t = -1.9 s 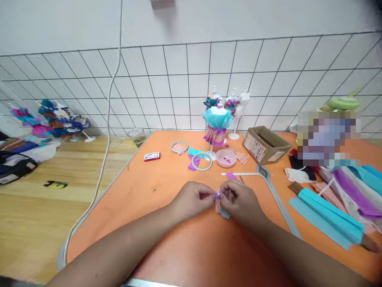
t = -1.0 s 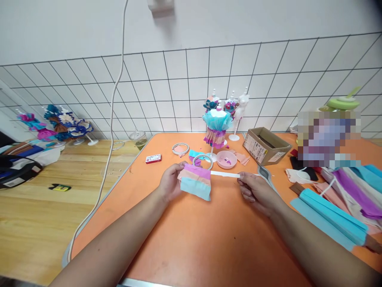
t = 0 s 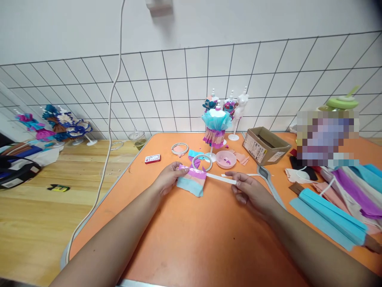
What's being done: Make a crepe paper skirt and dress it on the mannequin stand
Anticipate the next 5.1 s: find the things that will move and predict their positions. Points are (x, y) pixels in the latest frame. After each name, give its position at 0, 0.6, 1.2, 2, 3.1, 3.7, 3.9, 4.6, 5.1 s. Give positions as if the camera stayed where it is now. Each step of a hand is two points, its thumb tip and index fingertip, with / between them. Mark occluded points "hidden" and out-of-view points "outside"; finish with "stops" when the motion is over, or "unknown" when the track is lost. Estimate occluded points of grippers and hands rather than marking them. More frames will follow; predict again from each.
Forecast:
purple, pink and blue crepe paper skirt: (192, 182) (187, 187) (180, 190) (182, 187) (190, 201) (188, 198) (190, 196) (189, 192) (189, 192)
white tape backing strip: (218, 178) (207, 180) (190, 179) (186, 176) (194, 187) (217, 204) (219, 200) (225, 188) (260, 154)
small purple crepe paper scrap: hidden (204, 185) (201, 186) (265, 137) hidden (221, 181) stops
left hand: (190, 169)/(184, 168) (185, 173)/(184, 172) (175, 175)/(175, 174) (176, 173)/(177, 175) (187, 182)/(188, 182) (188, 184)/(187, 185) (186, 182)/(187, 182) (181, 178)/(181, 180) (182, 177)/(183, 180)
right hand: (233, 183)/(237, 185) (232, 187)/(229, 171) (205, 186)/(203, 187) (272, 140)/(267, 136) (206, 198)/(202, 167) (218, 204)/(206, 201) (219, 202)/(208, 198) (233, 187)/(228, 192) (269, 149)/(259, 155)

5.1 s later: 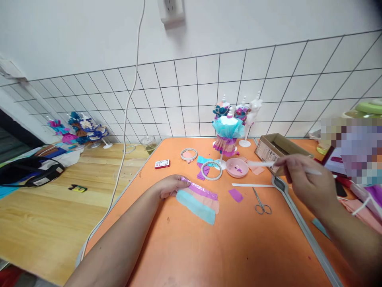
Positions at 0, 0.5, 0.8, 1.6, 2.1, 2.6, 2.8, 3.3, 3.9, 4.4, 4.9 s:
purple, pink and blue crepe paper skirt: (198, 200) (199, 200) (198, 202) (222, 230) (217, 227) (217, 229) (217, 230) (217, 228) (219, 233) (219, 232) (221, 229)
white tape backing strip: (278, 164) (270, 140) hidden hidden hidden hidden hidden hidden hidden hidden hidden
left hand: (192, 184)/(192, 187) (192, 185)/(193, 186) (193, 185)/(193, 188) (218, 203)/(208, 194) (215, 201)/(217, 189) (214, 191)/(216, 192) (215, 193)/(211, 193) (216, 192)/(215, 191) (215, 195)/(214, 195) stops
right hand: (289, 160)/(276, 165) (276, 137)/(278, 143) (275, 143)/(279, 143) (215, 199)/(213, 200) (220, 196)/(219, 201) (217, 198)/(217, 202) (217, 198)/(216, 205) (216, 198)/(214, 197) (216, 199)/(215, 201) (216, 198)/(218, 197) (218, 198)/(216, 197)

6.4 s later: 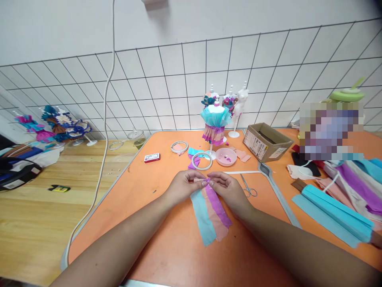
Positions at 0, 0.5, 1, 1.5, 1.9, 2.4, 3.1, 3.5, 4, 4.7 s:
purple, pink and blue crepe paper skirt: (210, 212) (210, 209) (208, 205) (210, 218) (211, 217) (212, 211) (210, 213) (209, 210) (208, 209) (213, 215)
left hand: (211, 184)/(207, 182) (204, 185)/(203, 172) (201, 178)/(203, 168) (208, 189)/(206, 187) (207, 187)/(204, 188) (207, 185)/(209, 182) (204, 183)/(202, 185) (206, 182)/(204, 185) (206, 182)/(206, 183) (208, 186)/(207, 189)
right hand: (209, 181)/(208, 178) (211, 179)/(212, 183) (212, 179)/(213, 182) (206, 187)/(208, 189) (210, 182)/(207, 187) (207, 185)/(209, 188) (207, 187)/(206, 188) (206, 188)/(205, 187) (208, 186)/(207, 182) (210, 191)/(208, 190)

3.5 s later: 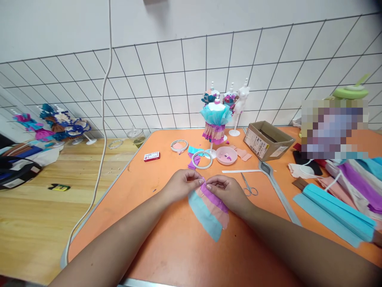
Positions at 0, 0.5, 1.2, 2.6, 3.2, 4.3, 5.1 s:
purple, pink and blue crepe paper skirt: (209, 210) (209, 209) (213, 215) (209, 211) (213, 208) (211, 199) (210, 199)
left hand: (206, 181)/(204, 184) (206, 181)/(206, 183) (208, 186)/(207, 188) (208, 186)/(207, 186) (210, 186)/(208, 185) (202, 180)/(201, 174) (204, 181)/(202, 174)
right hand: (206, 187)/(205, 186) (209, 185)/(207, 181) (210, 190)/(208, 189) (208, 187)/(210, 184) (207, 184)/(208, 181) (214, 174)/(216, 177) (215, 175)/(217, 179)

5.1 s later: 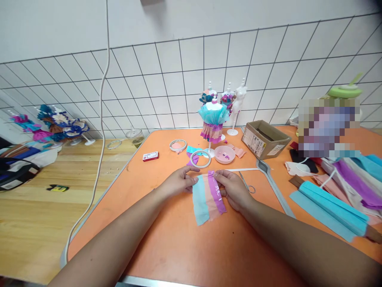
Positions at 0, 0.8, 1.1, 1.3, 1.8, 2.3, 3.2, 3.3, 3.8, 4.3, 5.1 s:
purple, pink and blue crepe paper skirt: (208, 197) (208, 204) (208, 205) (207, 203) (207, 203) (209, 211) (209, 211) (209, 210) (208, 211) (207, 208) (205, 199)
left hand: (202, 179)/(200, 173) (203, 181)/(200, 182) (202, 181)/(202, 183) (203, 181)/(203, 183) (204, 181)/(204, 182) (203, 185)/(204, 186) (204, 186)/(203, 188) (204, 186)/(203, 188) (207, 188)/(207, 186) (200, 179)/(206, 164) (207, 184)/(205, 167)
right hand: (212, 174)/(215, 178) (205, 185)/(204, 185) (205, 185)/(204, 185) (205, 185)/(205, 183) (208, 184)/(206, 183) (209, 189)/(207, 189) (207, 188)/(208, 187) (206, 188)/(208, 188) (206, 191)/(208, 190) (208, 188)/(209, 187) (208, 181)/(211, 182)

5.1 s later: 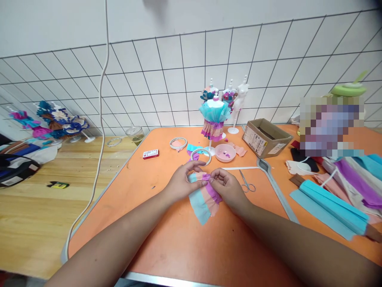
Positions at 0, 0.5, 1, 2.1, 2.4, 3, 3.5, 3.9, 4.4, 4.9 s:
purple, pink and blue crepe paper skirt: (205, 197) (204, 194) (205, 190) (208, 190) (215, 193) (216, 196) (213, 199) (213, 198) (210, 195) (211, 195)
left hand: (208, 182)/(206, 165) (206, 176)/(201, 164) (205, 172)/(199, 163) (204, 177)/(208, 170) (200, 188)/(207, 167) (203, 183)/(201, 181) (205, 184)/(203, 186) (204, 180)/(203, 180) (204, 174)/(204, 178) (205, 180)/(204, 180)
right hand: (209, 180)/(211, 180) (210, 178)/(207, 177) (216, 171)/(207, 171) (210, 177)/(210, 177) (213, 181)/(212, 182) (212, 183)/(211, 185) (209, 186)/(207, 186) (209, 183)/(210, 185) stops

